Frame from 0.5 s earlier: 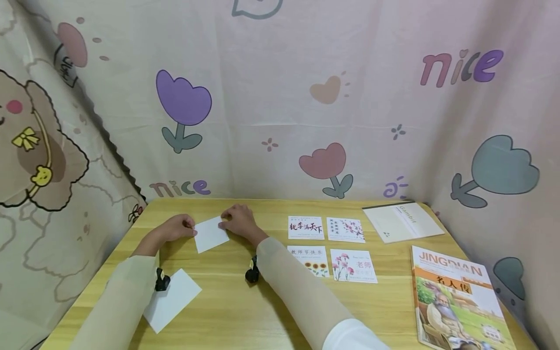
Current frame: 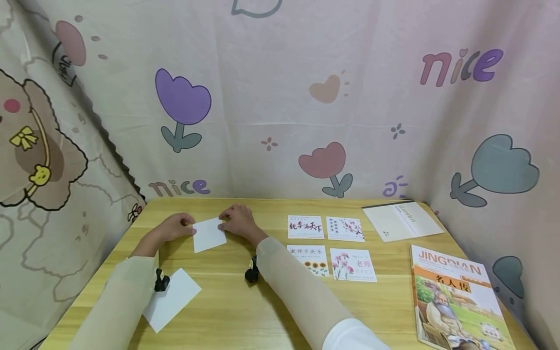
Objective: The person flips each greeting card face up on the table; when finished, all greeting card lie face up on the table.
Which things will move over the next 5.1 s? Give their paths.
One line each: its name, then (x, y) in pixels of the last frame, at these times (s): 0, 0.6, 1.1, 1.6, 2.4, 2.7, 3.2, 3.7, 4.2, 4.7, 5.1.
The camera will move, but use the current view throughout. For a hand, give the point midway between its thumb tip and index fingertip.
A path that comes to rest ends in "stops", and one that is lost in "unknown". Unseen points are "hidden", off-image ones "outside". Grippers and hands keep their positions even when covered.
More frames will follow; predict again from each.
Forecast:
greeting card with pink carnations: (209, 234) (208, 235) (208, 237) (207, 237) (208, 237) (207, 237) (208, 237) (208, 237) (208, 236) (211, 232) (219, 229)
left hand: (186, 230) (187, 229) (189, 231) (189, 230) (188, 231) (188, 233) (191, 230) (190, 230) (189, 230) (193, 215) (198, 212)
right hand: (211, 224) (211, 224) (212, 227) (212, 227) (212, 227) (212, 227) (212, 227) (212, 227) (211, 226) (216, 220) (222, 214)

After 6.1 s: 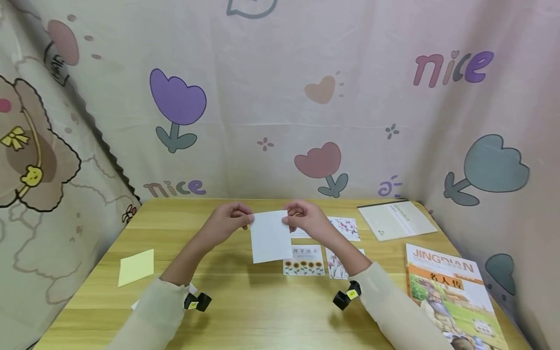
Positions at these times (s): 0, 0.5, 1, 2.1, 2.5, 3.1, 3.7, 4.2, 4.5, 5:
greeting card with pink carnations: (270, 236) (289, 239) (291, 242) (292, 234) (301, 222) (293, 227) (290, 231) (299, 209) (300, 205) (293, 206)
left hand: (246, 218) (266, 221) (267, 222) (275, 219) (279, 226) (270, 217) (268, 216) (264, 209) (269, 212) (271, 213)
right hand: (276, 217) (297, 220) (300, 223) (309, 227) (311, 215) (310, 215) (306, 218) (319, 204) (323, 201) (312, 209)

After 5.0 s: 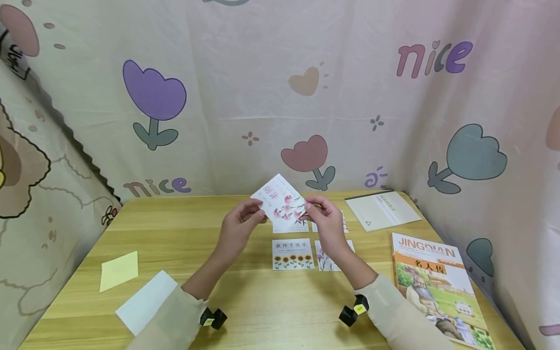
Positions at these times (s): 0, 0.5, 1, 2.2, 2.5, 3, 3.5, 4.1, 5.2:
greeting card with pink carnations: (280, 202) (276, 221) (277, 247) (255, 219) (248, 218) (250, 219) stops
left hand: (257, 210) (254, 214) (263, 228) (232, 207) (228, 207) (230, 209) (231, 209) (233, 212) (202, 221)
right hand: (299, 204) (294, 206) (280, 225) (261, 204) (259, 206) (257, 206) (257, 207) (259, 210) (223, 221)

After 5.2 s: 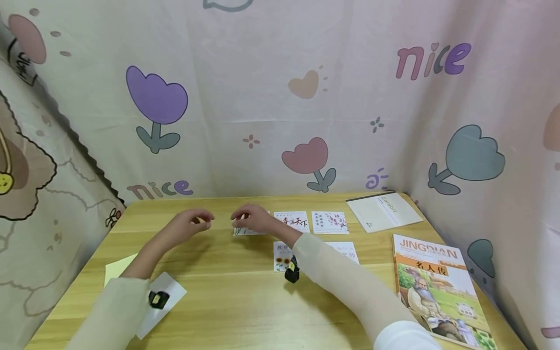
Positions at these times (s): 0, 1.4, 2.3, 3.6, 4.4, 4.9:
greeting card with red calligraphy 师恩难忘: (162, 302) (157, 300) (157, 300) (155, 302) (186, 277) (242, 262)
left hand: (204, 222) (115, 313) (115, 319) (119, 308) (154, 266) (212, 245)
right hand: (224, 223) (148, 287) (152, 283) (155, 280) (191, 247) (245, 234)

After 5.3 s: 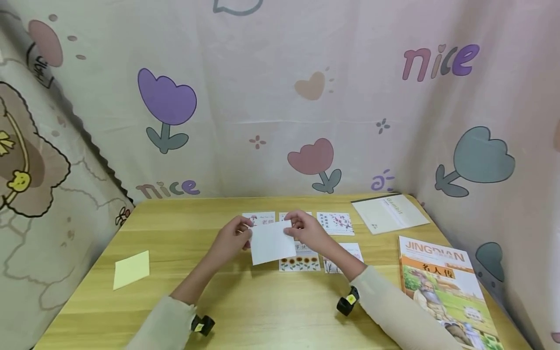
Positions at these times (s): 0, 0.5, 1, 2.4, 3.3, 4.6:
greeting card with red calligraphy 师恩难忘: (272, 242) (287, 236) (287, 239) (295, 222) (285, 213) (257, 246)
left hand: (245, 231) (260, 224) (262, 226) (267, 230) (256, 217) (231, 233)
right hand: (278, 227) (294, 222) (296, 222) (309, 208) (304, 208) (265, 230)

